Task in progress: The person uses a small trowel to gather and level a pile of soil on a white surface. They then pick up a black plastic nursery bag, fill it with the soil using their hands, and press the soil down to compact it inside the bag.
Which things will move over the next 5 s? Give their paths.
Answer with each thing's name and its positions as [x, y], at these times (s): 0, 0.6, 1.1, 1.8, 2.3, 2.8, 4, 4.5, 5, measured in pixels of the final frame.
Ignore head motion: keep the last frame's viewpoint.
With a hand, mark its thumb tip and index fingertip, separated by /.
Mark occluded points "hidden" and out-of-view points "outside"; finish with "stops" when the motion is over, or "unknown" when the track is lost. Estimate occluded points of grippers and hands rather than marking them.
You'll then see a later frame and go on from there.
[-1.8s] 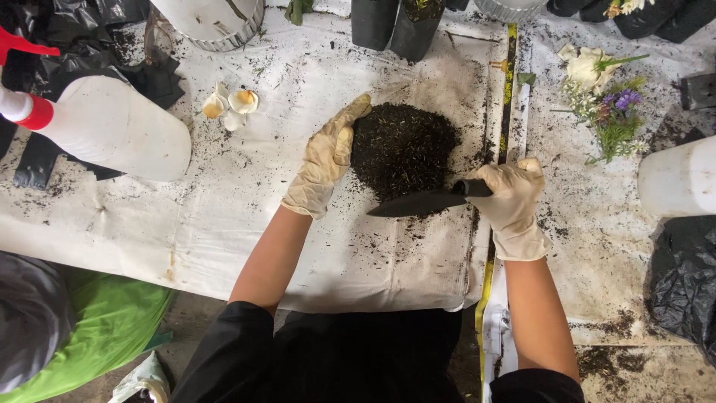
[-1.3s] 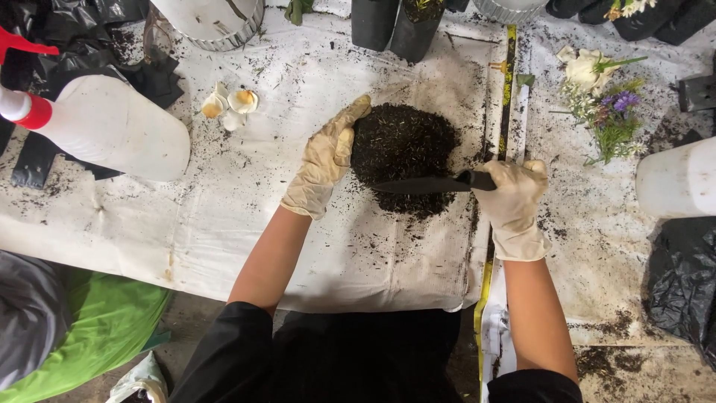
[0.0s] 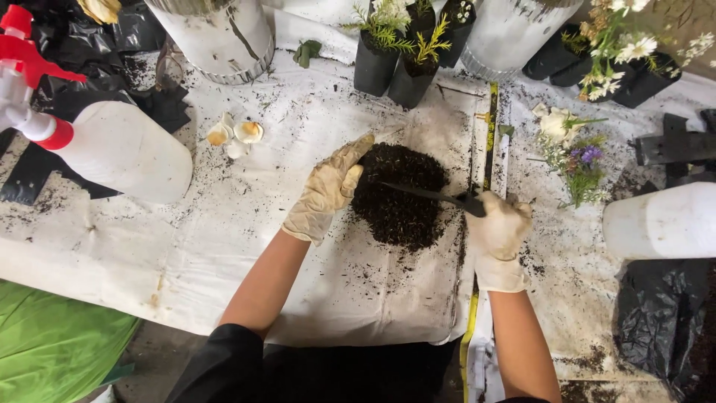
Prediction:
small black garden trowel: [434, 196] [430, 198] [460, 157] [318, 186] [310, 177] [357, 162] [336, 190] [374, 184] [379, 196]
left hand: [352, 147]/[369, 140] [352, 155]/[366, 136] [313, 156]/[331, 119] [337, 227]/[337, 220] [295, 193]/[303, 209] [348, 196]/[331, 167] [336, 223]/[318, 202] [351, 219]/[352, 193] [356, 235]/[357, 213]
right hand: [511, 224]/[513, 210] [527, 233]/[529, 211] [497, 187]/[494, 204] [377, 291]/[362, 274] [543, 312]/[548, 300] [526, 303]/[547, 295] [524, 298]/[539, 289] stops

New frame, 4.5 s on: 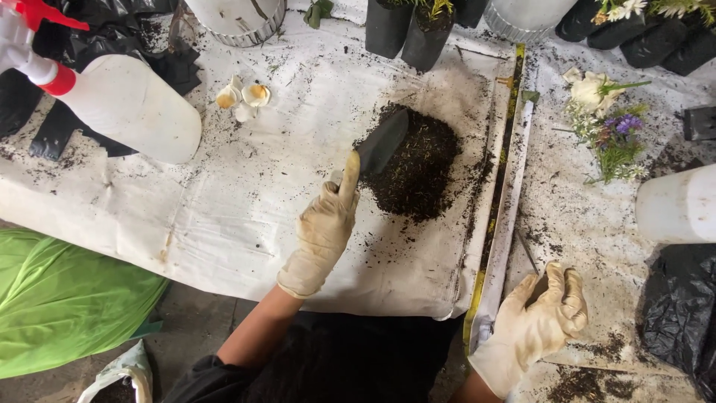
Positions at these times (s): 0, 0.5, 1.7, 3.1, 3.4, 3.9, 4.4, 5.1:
small black garden trowel: [377, 149] [382, 161] [352, 84] [394, 129] [421, 98] [427, 117] [396, 142] [439, 205]
left hand: [353, 185]/[353, 156] [358, 203]/[357, 177] [332, 108]/[323, 104] [361, 126]/[352, 113] [385, 103]/[383, 84] [388, 116]/[403, 92] [355, 120]/[354, 116] [430, 260]/[431, 245]
right hand: [532, 277]/[552, 267] [532, 278]/[551, 268] [534, 276]/[548, 267] [538, 278]/[551, 270] [537, 279]/[550, 276] [534, 279]/[546, 282] [538, 281]/[550, 281] [430, 258]/[433, 246]

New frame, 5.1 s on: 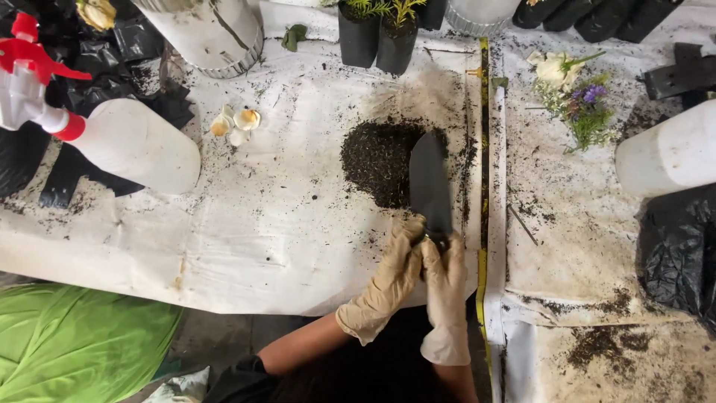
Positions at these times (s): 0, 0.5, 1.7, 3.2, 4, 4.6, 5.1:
small black garden trowel: [431, 188] [472, 178] [410, 152] [421, 151] [404, 154] [413, 158] [406, 166]
left hand: [430, 240]/[430, 227] [351, 162]/[338, 142] [354, 194]/[336, 158] [349, 188]/[339, 157] [345, 186]/[338, 156] stops
right hand: [431, 239]/[433, 228] [470, 220]/[490, 198] [427, 203]/[432, 168] [450, 153]/[451, 148] [465, 126]/[456, 147] [472, 128]/[459, 149] [464, 137]/[457, 155]

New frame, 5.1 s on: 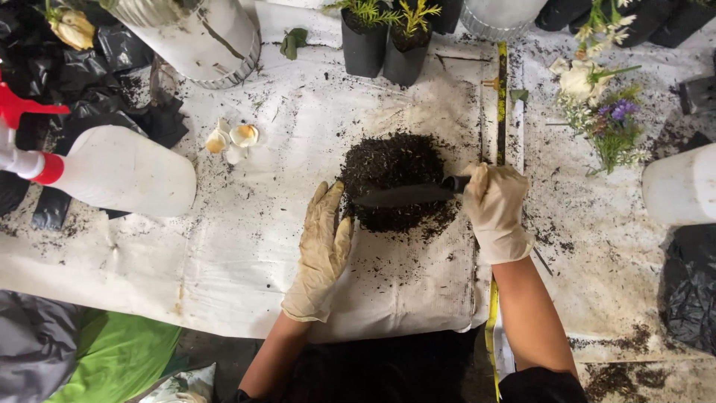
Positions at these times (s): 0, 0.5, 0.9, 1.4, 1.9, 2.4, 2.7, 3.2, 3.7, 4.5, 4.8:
small black garden trowel: [412, 194] [411, 200] [408, 196] [420, 172] [424, 165] [417, 171] [417, 181] [415, 187] [413, 192] [415, 190] [404, 190]
left hand: [346, 219]/[343, 186] [339, 220]/[341, 187] [340, 220]/[335, 184] [331, 225]/[323, 191] [331, 231]/[321, 196] [337, 228]/[328, 197] [338, 227]/[330, 197] [339, 228]/[333, 200] [339, 232]/[337, 205] [339, 233]/[343, 206] [339, 231]/[342, 206]
right hand: [475, 166]/[467, 183] [476, 169]/[466, 192] [471, 165]/[468, 186] [488, 160]/[479, 177] [485, 166]/[476, 179] [478, 165]/[471, 182] [471, 171]/[467, 188] [472, 177]/[459, 185] [478, 167]/[469, 177] [482, 175]/[473, 196] [461, 176]/[465, 199]

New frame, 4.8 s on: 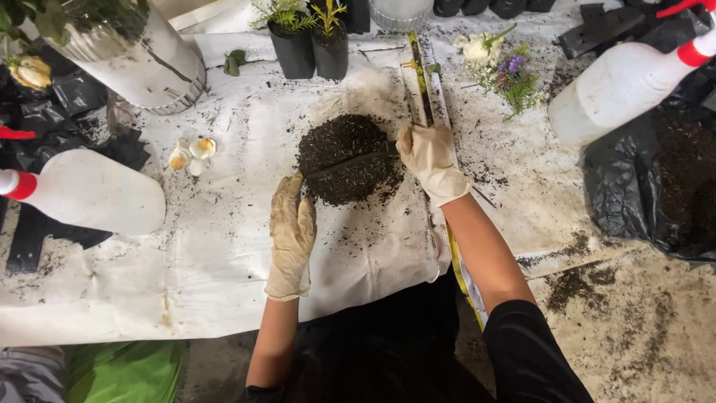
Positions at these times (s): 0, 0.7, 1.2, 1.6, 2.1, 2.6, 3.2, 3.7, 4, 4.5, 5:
small black garden trowel: [356, 161] [363, 156] [365, 153] [363, 154] [385, 98] [371, 112] [365, 112] [416, 130] [385, 149] [341, 149] [364, 201]
left hand: [302, 199]/[301, 177] [304, 200]/[303, 177] [304, 200]/[300, 176] [303, 201]/[300, 177] [305, 201]/[301, 178] [310, 201]/[303, 178] [309, 201]/[303, 178] [308, 201]/[301, 178] [310, 200]/[302, 176] [313, 201]/[303, 176] [288, 199]/[277, 168]
right hand: [400, 136]/[410, 158] [412, 128]/[417, 147] [413, 125]/[415, 142] [417, 123]/[413, 140] [406, 115]/[416, 108] [397, 132]/[407, 132] [408, 125]/[416, 122] [434, 152]/[440, 144] [400, 182]/[406, 176] [359, 179]/[371, 151] [405, 228]/[402, 200]

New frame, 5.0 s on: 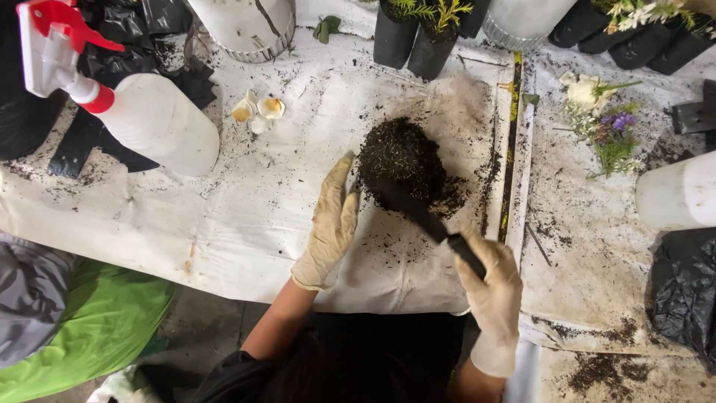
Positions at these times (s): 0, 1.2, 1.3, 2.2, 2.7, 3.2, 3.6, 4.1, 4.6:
small black garden trowel: [423, 218] [440, 196] [433, 233] [399, 274] [383, 261] [386, 236] [358, 240] [334, 229] [314, 214]
left hand: [353, 195]/[350, 159] [336, 187]/[345, 162] [321, 186]/[334, 159] [321, 186]/[322, 163] [249, 248]/[250, 208] [232, 240]/[231, 208] [227, 248]/[224, 217] [232, 247]/[234, 212] [230, 262]/[240, 225]
right hand: [457, 260]/[467, 232] [465, 249]/[475, 230] [458, 266]/[464, 244] [445, 294]/[444, 272] [425, 290]/[419, 266] [431, 274]/[411, 259] [399, 275]/[398, 258] [371, 268]/[366, 240] [345, 252]/[336, 217]

